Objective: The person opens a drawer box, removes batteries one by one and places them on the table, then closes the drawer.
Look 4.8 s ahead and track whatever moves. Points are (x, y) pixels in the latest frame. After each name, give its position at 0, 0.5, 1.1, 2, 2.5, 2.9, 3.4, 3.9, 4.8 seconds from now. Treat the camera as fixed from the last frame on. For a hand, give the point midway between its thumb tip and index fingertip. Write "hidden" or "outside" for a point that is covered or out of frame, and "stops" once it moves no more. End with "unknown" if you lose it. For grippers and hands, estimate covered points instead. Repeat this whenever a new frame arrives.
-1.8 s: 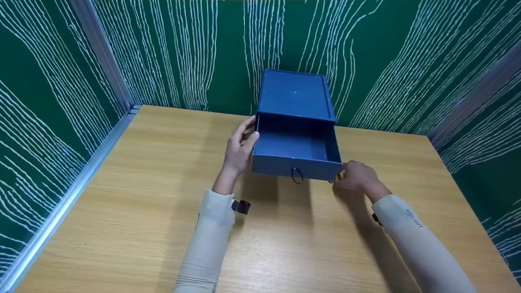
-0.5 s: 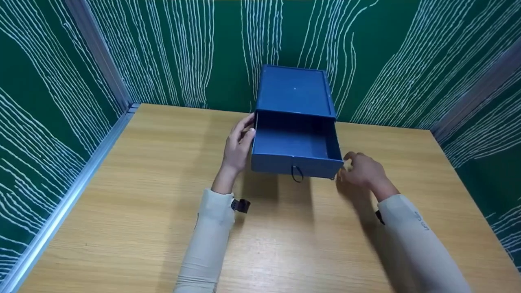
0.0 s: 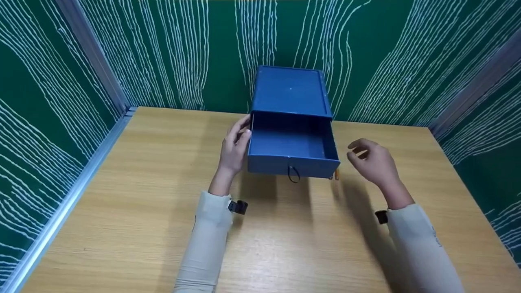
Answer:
right hand: (360, 149) (365, 145) (365, 148) (332, 172) (311, 179) (304, 182) (302, 182) (302, 180) (301, 166)

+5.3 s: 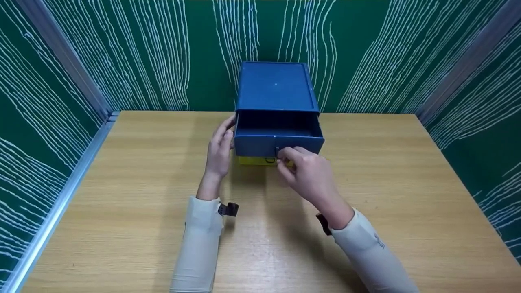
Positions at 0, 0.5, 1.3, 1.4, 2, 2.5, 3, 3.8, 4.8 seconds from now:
blue drawer with black loop handle: (278, 137) (278, 134) (278, 130) (278, 129) (277, 124) stops
right hand: (289, 159) (289, 155) (289, 148) (289, 147) (288, 140) (290, 134) (289, 131) (288, 130) (290, 140)

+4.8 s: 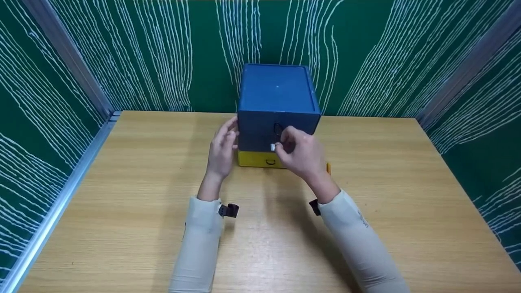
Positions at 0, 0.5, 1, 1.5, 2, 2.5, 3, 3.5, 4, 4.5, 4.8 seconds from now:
right hand: (290, 142) (284, 149) (282, 151) (280, 152) (280, 151) (280, 151) (281, 151) (286, 150) stops

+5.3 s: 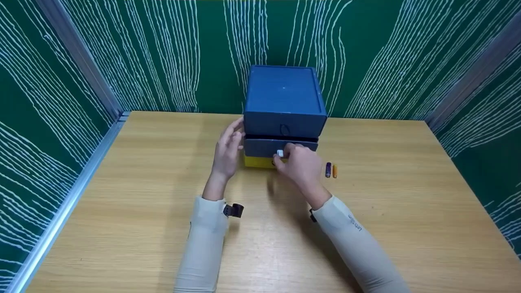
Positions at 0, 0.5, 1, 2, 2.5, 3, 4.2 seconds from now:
blue drawer with white pull tab: (279, 147) (280, 148) (280, 148) (280, 155) (280, 159) (280, 162) (280, 169)
right hand: (291, 156) (290, 155) (291, 157) (291, 168) (291, 174) (292, 178) (292, 192)

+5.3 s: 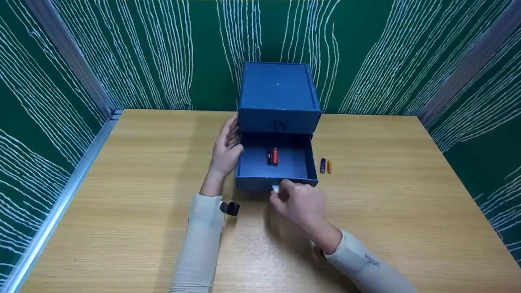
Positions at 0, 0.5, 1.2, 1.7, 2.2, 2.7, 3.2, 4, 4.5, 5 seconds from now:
right hand: (287, 192) (287, 193) (288, 183) (290, 158) (288, 152) stops

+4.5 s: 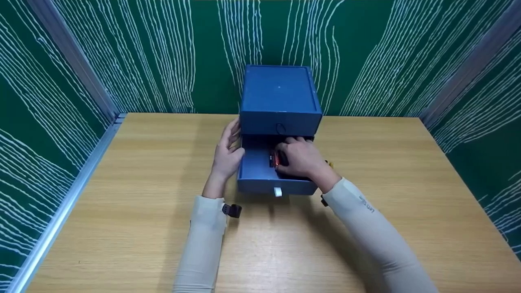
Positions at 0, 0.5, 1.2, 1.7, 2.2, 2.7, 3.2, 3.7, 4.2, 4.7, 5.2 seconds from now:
red battery: (277, 160) (276, 160) (279, 158) (282, 155) (287, 155) (295, 152) (305, 148) (308, 148) (315, 147) (318, 147) (324, 149)
right hand: (288, 156) (288, 158) (288, 159) (291, 155) (296, 154) (303, 151) (313, 147) (317, 147) (322, 146) (327, 147) (334, 148)

